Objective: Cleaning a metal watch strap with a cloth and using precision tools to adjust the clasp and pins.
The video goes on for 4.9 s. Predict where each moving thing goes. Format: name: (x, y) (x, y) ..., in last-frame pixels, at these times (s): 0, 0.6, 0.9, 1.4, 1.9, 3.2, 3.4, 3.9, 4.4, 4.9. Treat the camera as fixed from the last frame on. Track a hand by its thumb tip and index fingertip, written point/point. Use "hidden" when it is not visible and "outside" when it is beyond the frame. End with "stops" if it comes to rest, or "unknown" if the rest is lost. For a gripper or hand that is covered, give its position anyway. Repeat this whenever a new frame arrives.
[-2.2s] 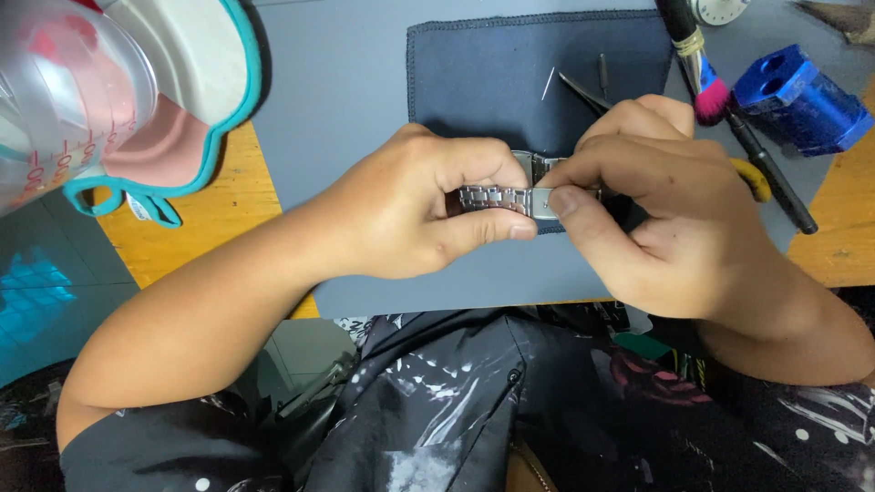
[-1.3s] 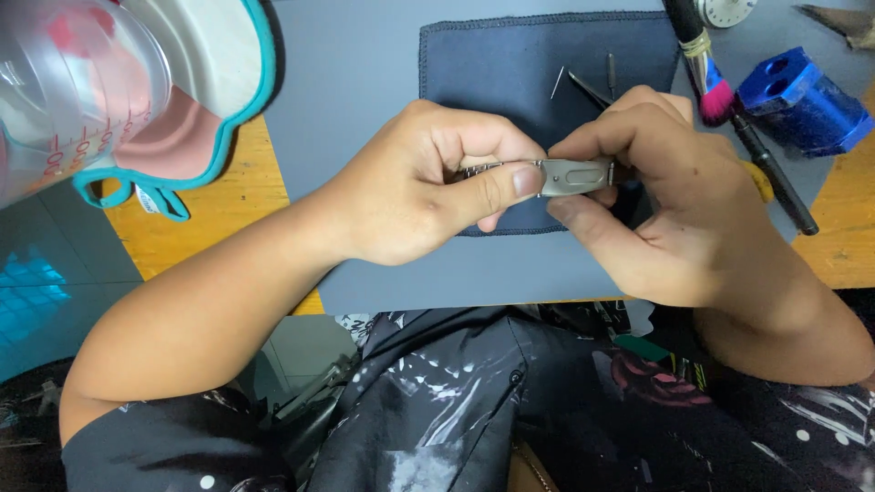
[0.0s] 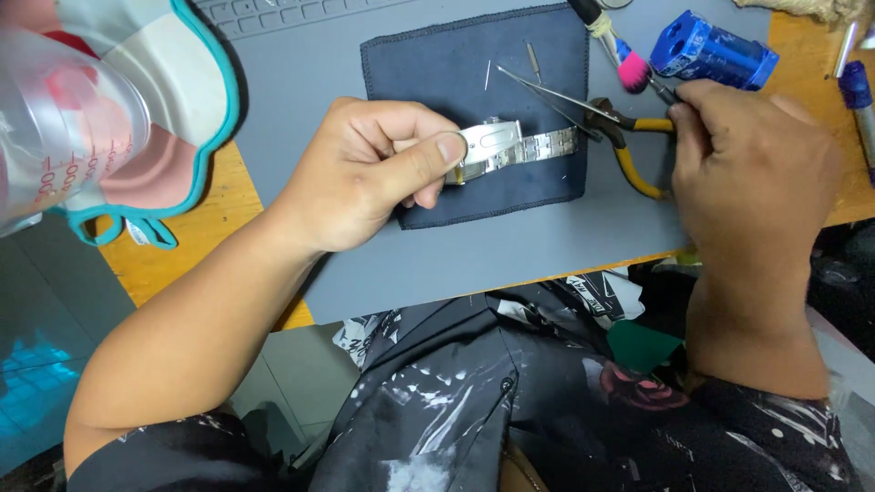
steel wristwatch with link strap: (489, 150) (470, 150) (448, 134) (445, 118) (436, 120) stops
gray precision screwdriver: (667, 93) (637, 120) (590, 136) (609, 175) (550, 195) (531, 195) (531, 195) (528, 195) (529, 206) (536, 197)
left hand: (457, 147)/(466, 166) (437, 128)/(446, 159) (422, 111)/(437, 146) (423, 100)/(440, 140) stops
right hand: (676, 104)/(683, 92) (631, 115)/(623, 105) (618, 62)/(595, 68) (505, 157)/(515, 144) (460, 172)/(477, 147) (456, 153)/(472, 152) (454, 154)/(474, 151) (456, 152)/(466, 150) (457, 157)/(467, 154) (462, 157)/(482, 150)

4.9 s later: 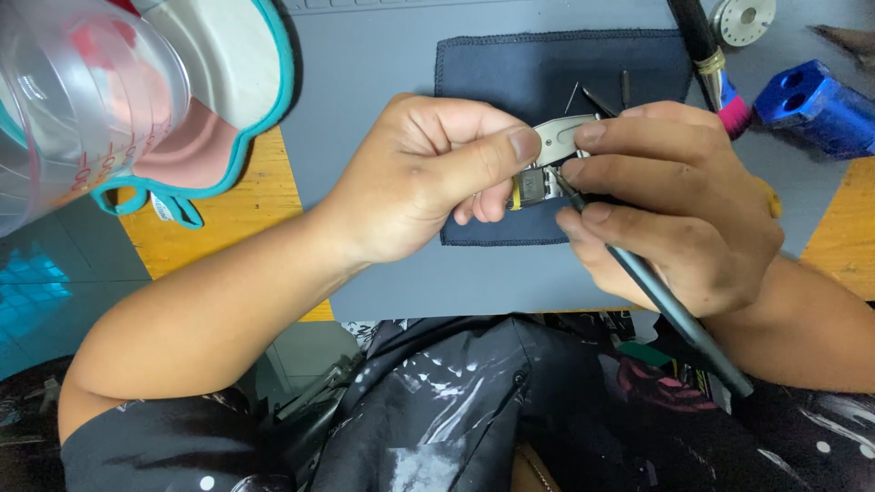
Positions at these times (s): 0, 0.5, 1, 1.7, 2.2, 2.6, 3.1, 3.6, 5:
steel wristwatch with link strap: (540, 169) (538, 170) (536, 171) (535, 169) (533, 171) (546, 173) (557, 180) (555, 183) (553, 205)
gray precision screwdriver: (651, 284) (618, 289) (614, 289) (603, 284) (596, 284) (675, 281) (669, 209) (670, 214) (652, 237)
left hand: (531, 138)/(531, 184) (529, 139)/(534, 178) (532, 137)/(521, 192) (529, 135)/(526, 182) (531, 136)/(506, 196) (535, 141)/(506, 198) (544, 164)/(528, 212) (545, 168)/(522, 220) (507, 216)/(482, 233)
right hand: (559, 208)/(594, 215) (553, 202)/(558, 218) (551, 205)/(556, 221) (552, 195)/(551, 218) (544, 200)/(553, 218) (607, 243)/(623, 200) (553, 197)/(587, 149) (551, 190)/(593, 167) (599, 237)/(624, 182)

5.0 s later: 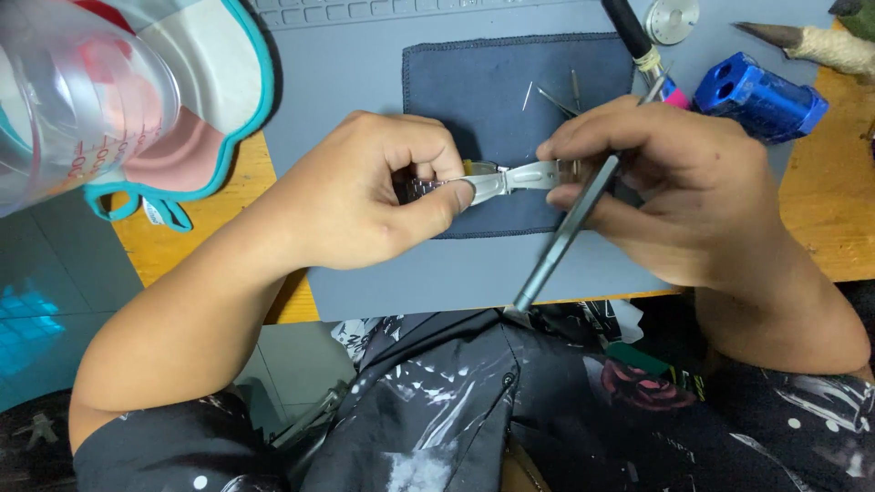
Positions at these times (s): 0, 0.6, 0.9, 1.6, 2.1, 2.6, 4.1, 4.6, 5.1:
steel wristwatch with link strap: (503, 178) (506, 212) (511, 198) (506, 185) (508, 176) (497, 168) (485, 172) (483, 170) (492, 171)
gray precision screwdriver: (588, 198) (560, 247) (686, 183) (648, 141) (659, 138) (669, 135) stops
steel tweezers: (561, 105) (561, 105) (561, 105) (561, 105) (581, 89) (634, 53) (599, 104) (606, 95) (671, 114)
thin silver spring bar pin: (526, 96) (526, 96) (526, 96) (526, 96) (526, 96) (526, 96) (526, 96) (529, 95) (535, 135)
left hand: (464, 191)/(442, 206) (518, 232)/(517, 189) (514, 210)/(507, 193) (514, 202)/(505, 169) (510, 196)/(493, 156) (501, 183)/(492, 145) (495, 187)/(477, 153) (494, 182)/(477, 152) (494, 181)/(484, 144)
right hand: (547, 206)/(560, 151) (514, 222)/(540, 222) (679, 176)/(713, 168) (634, 132)/(653, 104) (614, 124)/(635, 119) (643, 82)/(610, 62) (543, 81)/(555, 91) (547, 76)/(560, 50) (606, 87)/(624, 56)

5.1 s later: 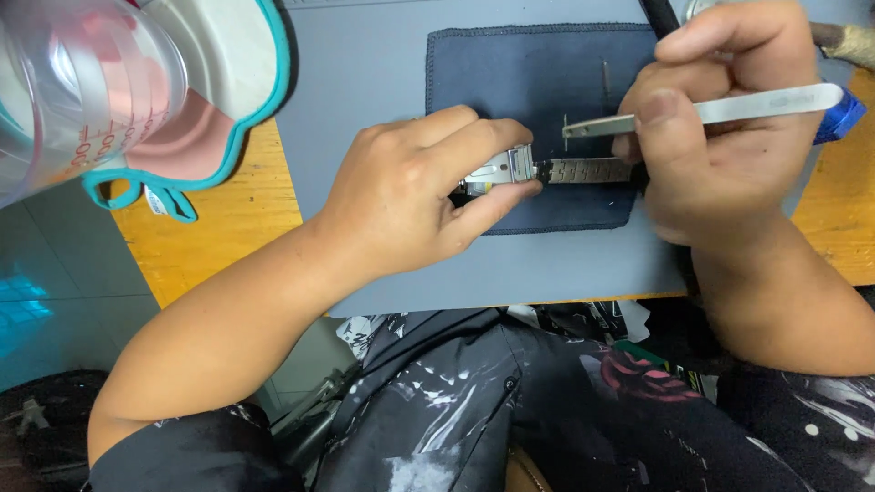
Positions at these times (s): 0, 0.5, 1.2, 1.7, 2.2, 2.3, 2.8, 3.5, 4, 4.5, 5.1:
steel wristwatch with link strap: (526, 169) (527, 174) (526, 175) (526, 176) (556, 169) (559, 169) (558, 166) (556, 164) (621, 173) (642, 171) (643, 169)
steel tweezers: (704, 112) (683, 158) (675, 157) (674, 158) (810, 180) (783, 194) (732, 190) (719, 186) (717, 206) (703, 207) (703, 205)
thin silver spring bar pin: (566, 131) (545, 172) (544, 172) (544, 172) (660, 161) (658, 171) (629, 167) (621, 166) (621, 190) stops
left hand: (528, 180)/(520, 140) (545, 190)/(531, 149) (542, 190)/(531, 147) (540, 193)/(533, 148) (545, 190)/(536, 146) (547, 190)/(538, 148) (543, 183)/(531, 140) (541, 183)/(528, 140) (624, 212)/(585, 196) (637, 171)/(608, 175) (638, 168)/(600, 182)
right hand: (658, 84)/(680, 51) (638, 144)/(669, 104) (633, 139)/(655, 106) (627, 143)/(656, 103) (766, 145)/(799, 112) (738, 174)/(773, 139) (697, 164)/(724, 135) (688, 159)/(710, 134) (690, 183)/(692, 198) (673, 186)/(694, 152) (674, 186)/(676, 196)

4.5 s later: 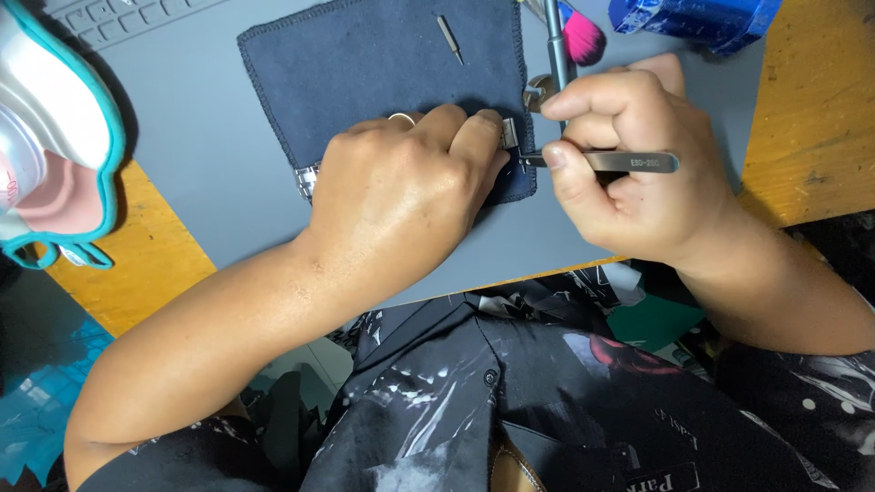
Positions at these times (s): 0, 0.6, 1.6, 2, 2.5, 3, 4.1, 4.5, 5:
steel wristwatch with link strap: (503, 137) (502, 135) (319, 177) (323, 175) (469, 200) (344, 273) (342, 180) (322, 180) (344, 153)
steel tweezers: (604, 161) (612, 157) (686, 141) (696, 136) (630, 99) (449, 36) stops
left hand: (497, 139)/(466, 150) (496, 135)/(457, 159) (524, 148)/(497, 121) (520, 144)/(485, 141) (499, 217)/(463, 184) (394, 287)/(365, 246) (369, 267)/(323, 194) (287, 199)/(308, 136) (331, 228)/(337, 192)
right hand: (552, 146)/(566, 100) (559, 145)/(571, 154) (626, 119)/(666, 65) (646, 117)/(686, 64) (548, 90)/(567, 88) (413, 287)/(354, 162) (402, 203)/(388, 177) (413, 173)/(411, 138) (401, 205)/(387, 185)

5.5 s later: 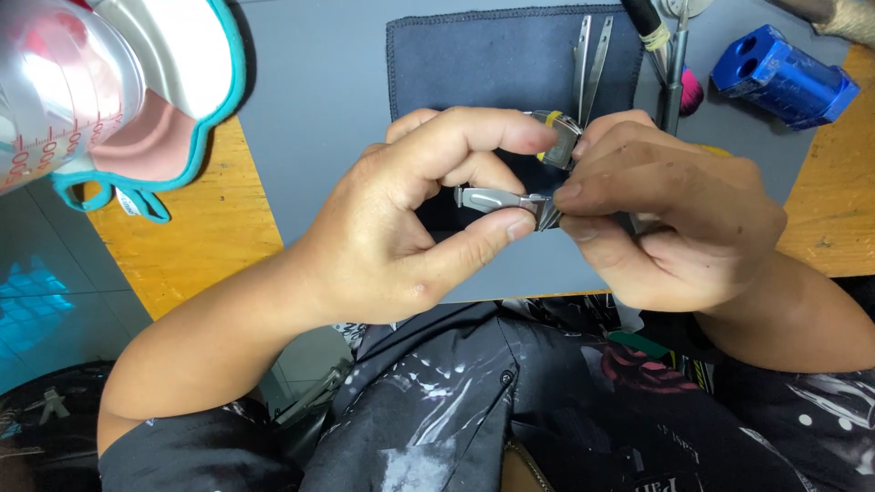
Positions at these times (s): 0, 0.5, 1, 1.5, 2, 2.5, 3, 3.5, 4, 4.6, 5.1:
steel wristwatch with link strap: (544, 164) (542, 165) (549, 160) (538, 144) (533, 143) stops
left hand: (528, 221)/(541, 139) (527, 213)/(536, 144) (531, 209)/(534, 142) (535, 215)/(534, 217) (526, 219)/(523, 230) (524, 226)/(522, 239) (521, 223)/(519, 237) (522, 225)/(523, 236) (516, 223)/(521, 236) (512, 228)/(513, 244) (512, 227)/(514, 243)
right hand: (558, 201)/(571, 197) (559, 192)/(565, 194) (529, 223)/(547, 194) (528, 215)/(531, 208) (515, 219)/(543, 220) (511, 222)/(541, 224) (509, 226)/(545, 222) (508, 227)/(543, 217) (501, 223)/(532, 213) (506, 237)/(535, 228) (504, 233)/(536, 225)

